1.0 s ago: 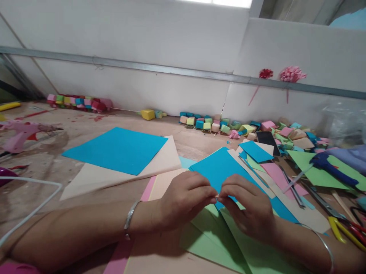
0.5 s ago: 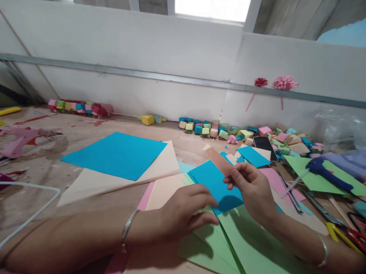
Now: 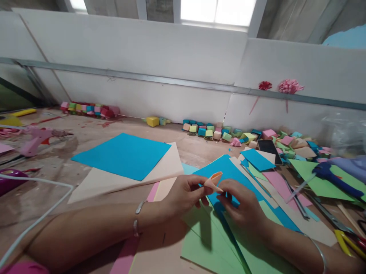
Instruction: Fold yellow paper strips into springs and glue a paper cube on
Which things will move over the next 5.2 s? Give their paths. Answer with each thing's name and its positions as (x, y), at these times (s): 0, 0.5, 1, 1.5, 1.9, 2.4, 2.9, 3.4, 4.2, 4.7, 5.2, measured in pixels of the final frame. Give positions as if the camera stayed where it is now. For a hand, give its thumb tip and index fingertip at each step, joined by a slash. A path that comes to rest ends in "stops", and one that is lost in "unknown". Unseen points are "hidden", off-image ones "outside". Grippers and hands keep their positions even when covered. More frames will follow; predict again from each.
small folded peach paper strip: (213, 183) (216, 190) (217, 191) (221, 195) (220, 195) (217, 190) (220, 192) (216, 193) (227, 181) (226, 176) (226, 178)
left hand: (213, 190)/(216, 193) (209, 192)/(212, 195) (207, 191)/(208, 196) (211, 195)/(206, 202) (213, 197)/(205, 202) (209, 191)/(204, 196) (208, 190)/(203, 195) (208, 200)/(207, 203) (225, 187)/(223, 193) (227, 182)/(229, 187) (229, 179)/(230, 188)
right hand: (222, 195)/(220, 197) (229, 194)/(227, 195) (229, 196)/(226, 196) (232, 193)/(231, 204) (229, 192)/(232, 199) (231, 190)/(227, 192) (233, 191)/(232, 199) (230, 193)/(227, 196) (238, 187)/(236, 182) (234, 176)/(231, 174) (238, 176)/(230, 175)

